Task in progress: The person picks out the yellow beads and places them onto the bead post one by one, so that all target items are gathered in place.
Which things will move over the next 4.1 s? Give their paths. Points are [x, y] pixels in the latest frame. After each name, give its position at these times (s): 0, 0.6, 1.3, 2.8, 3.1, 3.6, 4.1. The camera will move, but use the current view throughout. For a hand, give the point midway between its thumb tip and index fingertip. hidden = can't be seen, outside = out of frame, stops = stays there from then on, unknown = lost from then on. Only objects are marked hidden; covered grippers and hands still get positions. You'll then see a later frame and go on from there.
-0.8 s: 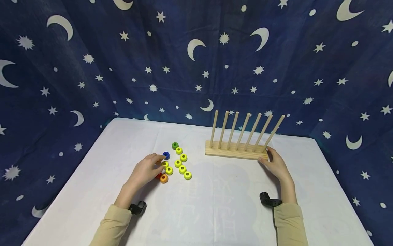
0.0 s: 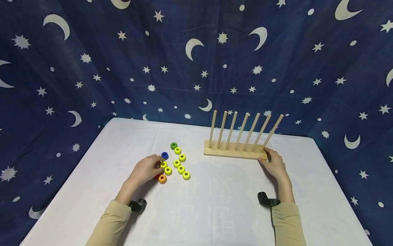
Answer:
yellow bead: [163, 165] [163, 164] [162, 159] [180, 134] [185, 131] [193, 122] [201, 116]
left hand: [164, 166] [164, 166] [164, 161] [182, 135] [186, 131] [195, 122] [204, 116]

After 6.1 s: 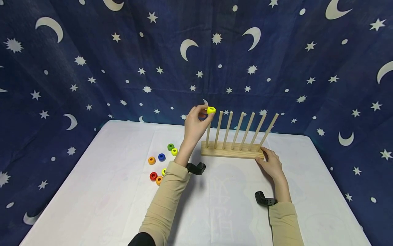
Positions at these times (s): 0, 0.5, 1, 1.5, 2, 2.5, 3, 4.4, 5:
yellow bead: [211, 111] [207, 146] stops
left hand: [213, 111] [211, 111] [205, 118] [198, 129] [189, 140] [180, 151] [170, 160] [167, 174] [167, 173]

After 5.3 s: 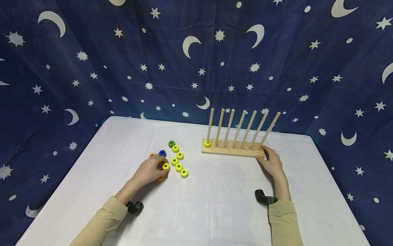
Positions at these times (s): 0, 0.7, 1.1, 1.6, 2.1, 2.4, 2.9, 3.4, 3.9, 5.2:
yellow bead: [166, 167] [171, 159] [177, 151] [190, 140] [199, 130] [202, 123] [206, 115] [210, 109] [212, 108] [207, 141]
left hand: [168, 168] [173, 160] [179, 152] [193, 140] [201, 129] [204, 123] [208, 114] [211, 108] [215, 107] [209, 115]

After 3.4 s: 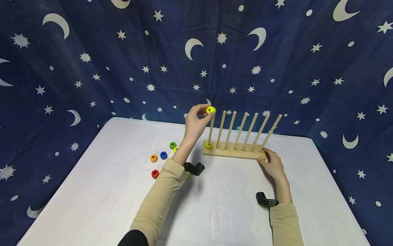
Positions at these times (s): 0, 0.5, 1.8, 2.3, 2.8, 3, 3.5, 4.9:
yellow bead: [211, 111] [214, 110] [209, 143] stops
left hand: [213, 110] [216, 109] [211, 117] [204, 128] [195, 140] [191, 144] [183, 151] [176, 163]

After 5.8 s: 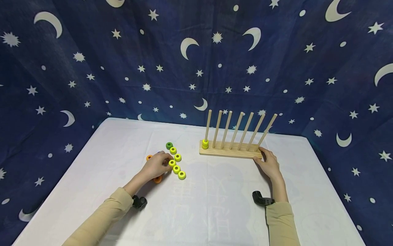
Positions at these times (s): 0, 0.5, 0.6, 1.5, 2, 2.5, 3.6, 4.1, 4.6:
yellow bead: [172, 163] [171, 163] [171, 163] [171, 160] [171, 156] [174, 150] [181, 138] [189, 131] [195, 124]
left hand: [173, 165] [173, 165] [173, 165] [172, 163] [173, 158] [175, 152] [183, 138] [191, 131] [197, 124]

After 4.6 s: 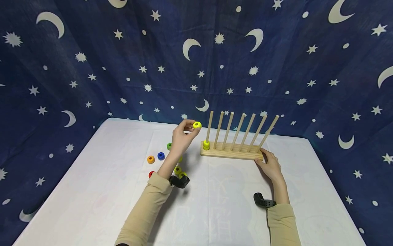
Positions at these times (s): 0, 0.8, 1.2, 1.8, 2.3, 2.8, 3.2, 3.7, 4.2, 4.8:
yellow bead: [197, 125] [204, 113] [207, 110] [211, 109] [212, 110] [208, 140] stops
left hand: [199, 125] [206, 114] [209, 110] [213, 109] [214, 110] [213, 111] [211, 113] [205, 120] [196, 129] [187, 145]

